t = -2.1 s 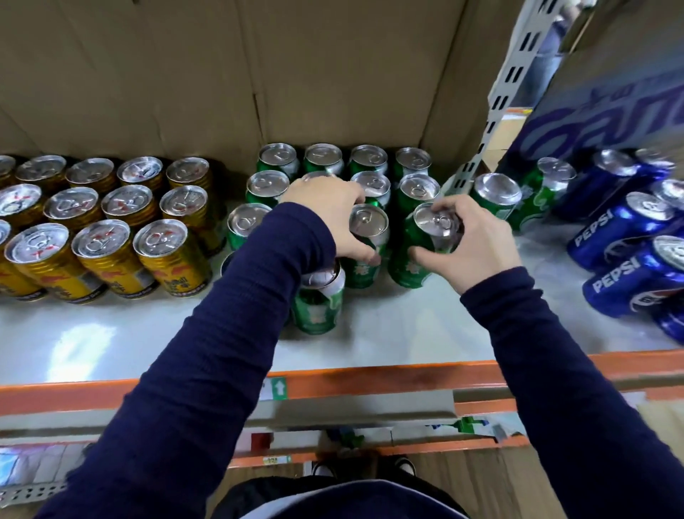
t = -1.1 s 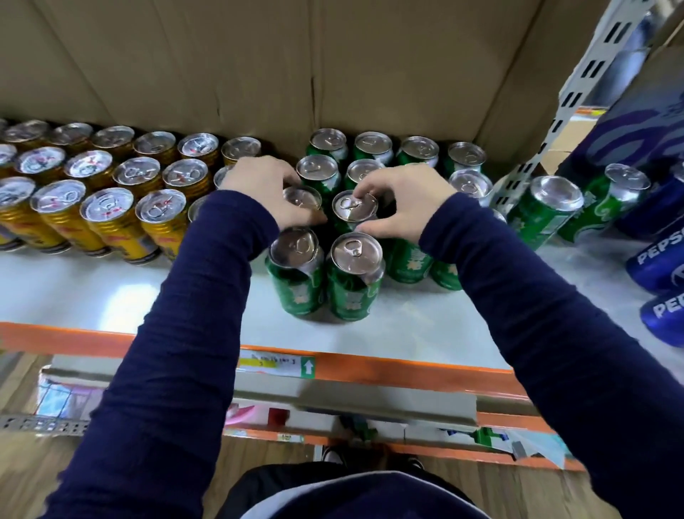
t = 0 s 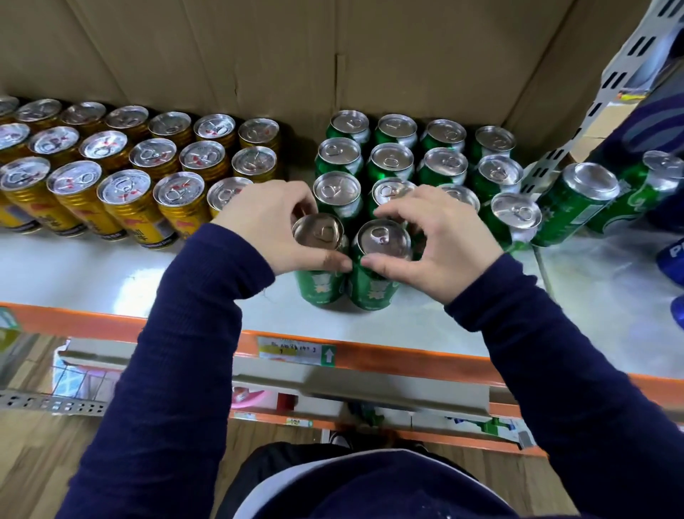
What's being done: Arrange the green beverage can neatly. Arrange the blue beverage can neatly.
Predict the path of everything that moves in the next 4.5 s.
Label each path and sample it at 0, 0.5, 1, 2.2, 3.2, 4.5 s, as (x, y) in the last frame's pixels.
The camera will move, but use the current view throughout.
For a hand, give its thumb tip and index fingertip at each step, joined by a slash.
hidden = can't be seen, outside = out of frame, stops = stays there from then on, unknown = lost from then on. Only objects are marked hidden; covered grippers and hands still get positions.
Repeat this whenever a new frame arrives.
green soda can: (320, 257) (326, 260) (307, 248) stops
green soda can: (378, 263) (386, 267) (395, 264) stops
green soda can: (574, 203) (574, 203) (574, 203) (547, 306) (455, 303) (434, 269)
green soda can: (638, 193) (638, 193) (638, 193) (656, 268) (539, 297) (497, 265)
blue Pepsi can: (679, 311) (679, 311) (679, 311) (679, 311) (679, 311) outside
left hand: (357, 262)/(314, 217) (360, 272)/(332, 218) (511, 210)/(493, 183) (565, 343)/(530, 282) (499, 320)/(477, 253) outside/(672, 219)
right hand: (363, 260)/(374, 220) (364, 267)/(384, 217) (664, 190)/(653, 173) (641, 266)/(649, 222) (525, 313)/(541, 251) outside

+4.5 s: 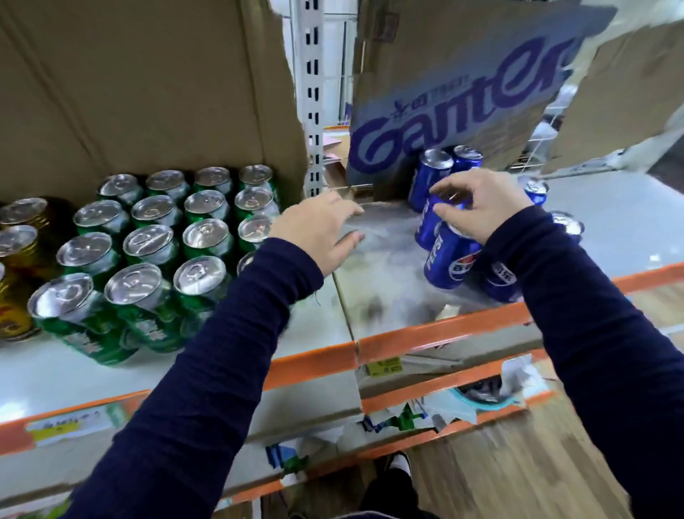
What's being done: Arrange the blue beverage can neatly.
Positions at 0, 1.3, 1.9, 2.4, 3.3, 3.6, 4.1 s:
blue Pepsi can: (433, 223) (359, 202) (354, 187) (356, 169) stops
blue Pepsi can: (452, 255) (409, 206) (392, 179) (402, 188) stops
blue Pepsi can: (429, 177) (429, 177) (429, 177) (442, 172) (434, 218) (443, 177) (433, 170)
left hand: (364, 228)/(359, 207) (374, 184)/(364, 155) (355, 174)/(351, 150) (444, 161)/(430, 149) (451, 224)/(428, 203) (454, 184)/(439, 157) (440, 165)/(417, 156)
right hand: (434, 208)/(428, 195) (414, 201)/(404, 178) (393, 172)/(392, 151) (458, 160)/(464, 146) stops

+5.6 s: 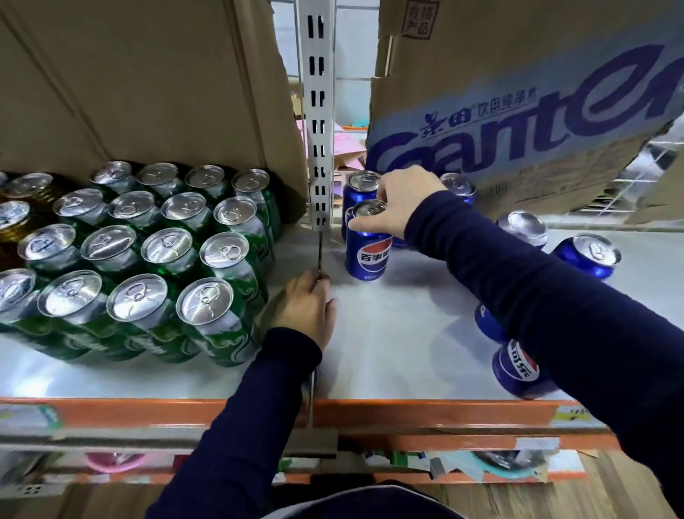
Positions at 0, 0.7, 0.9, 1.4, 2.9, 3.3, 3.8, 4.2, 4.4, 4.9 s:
blue Pepsi can: (368, 242) (359, 238) (363, 212) stops
blue Pepsi can: (520, 230) (520, 230) (520, 230) (509, 243) (414, 241) (417, 240) (420, 239) (422, 222) stops
blue Pepsi can: (586, 257) (586, 257) (586, 257) (577, 253) (463, 242) (464, 241) (464, 239) (470, 225) stops
blue Pepsi can: (491, 322) (491, 322) (491, 322) (491, 322) (491, 322) (491, 322) (491, 322) (510, 295) (504, 294) (422, 291)
blue Pepsi can: (599, 332) (599, 332) (599, 332) (599, 332) (599, 332) (599, 332) (599, 332) (599, 331) (601, 335) (539, 289)
left hand: (329, 304)/(322, 292) (335, 306)/(333, 298) (391, 284)/(394, 273) (548, 249)/(528, 216) (435, 237)/(414, 203) (436, 236)/(416, 200) (419, 232)/(434, 196) (528, 316)/(558, 260) (533, 324)/(542, 272) (434, 313)/(449, 258)
right hand: (345, 224)/(394, 213) (373, 218)/(400, 200) (491, 216)/(499, 198) (562, 243)/(570, 231) (452, 239)/(464, 207) (458, 239)/(473, 211) (459, 237)/(468, 200) (613, 334)/(580, 307) (629, 345)/(578, 312) (555, 276)/(532, 268)

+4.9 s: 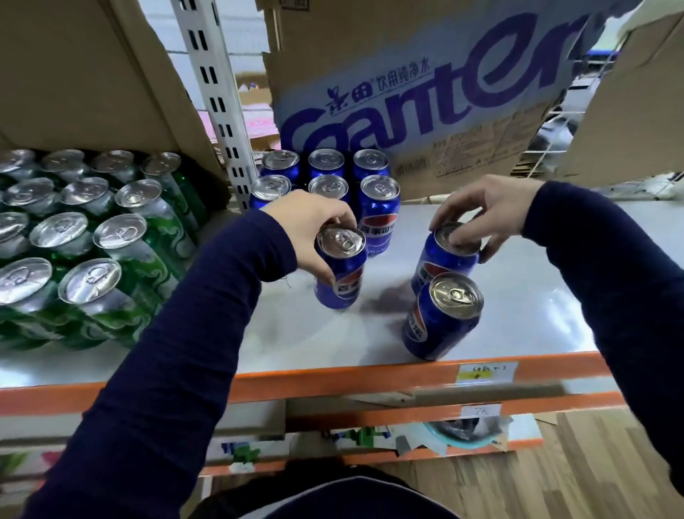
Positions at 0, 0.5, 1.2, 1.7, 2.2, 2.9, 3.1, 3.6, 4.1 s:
blue Pepsi can: (377, 213) (377, 213) (377, 213) (377, 213) (377, 213) (377, 213) (377, 213) (377, 213) (377, 191)
blue Pepsi can: (340, 266) (302, 261) (275, 251) (281, 249) stops
blue Pepsi can: (445, 257) (367, 256) (340, 259) (332, 249) stops
blue Pepsi can: (441, 316) (441, 316) (441, 316) (441, 316) (439, 313) (403, 269) (383, 251) stops
left hand: (333, 283)/(351, 229) (308, 262)/(308, 219) (292, 243)/(269, 217) (294, 243)/(278, 212) (299, 290)/(286, 271) (300, 328)/(291, 322) (300, 329)/(292, 324) (239, 199)/(241, 212) (286, 180)/(261, 200)
right hand: (449, 242)/(429, 235) (360, 262)/(349, 227) (320, 265)/(342, 220) (320, 252)/(336, 202) (408, 315)/(441, 278) (395, 290)/(408, 231) (378, 269)/(394, 217) (370, 192)/(380, 183) (358, 185)/(370, 174)

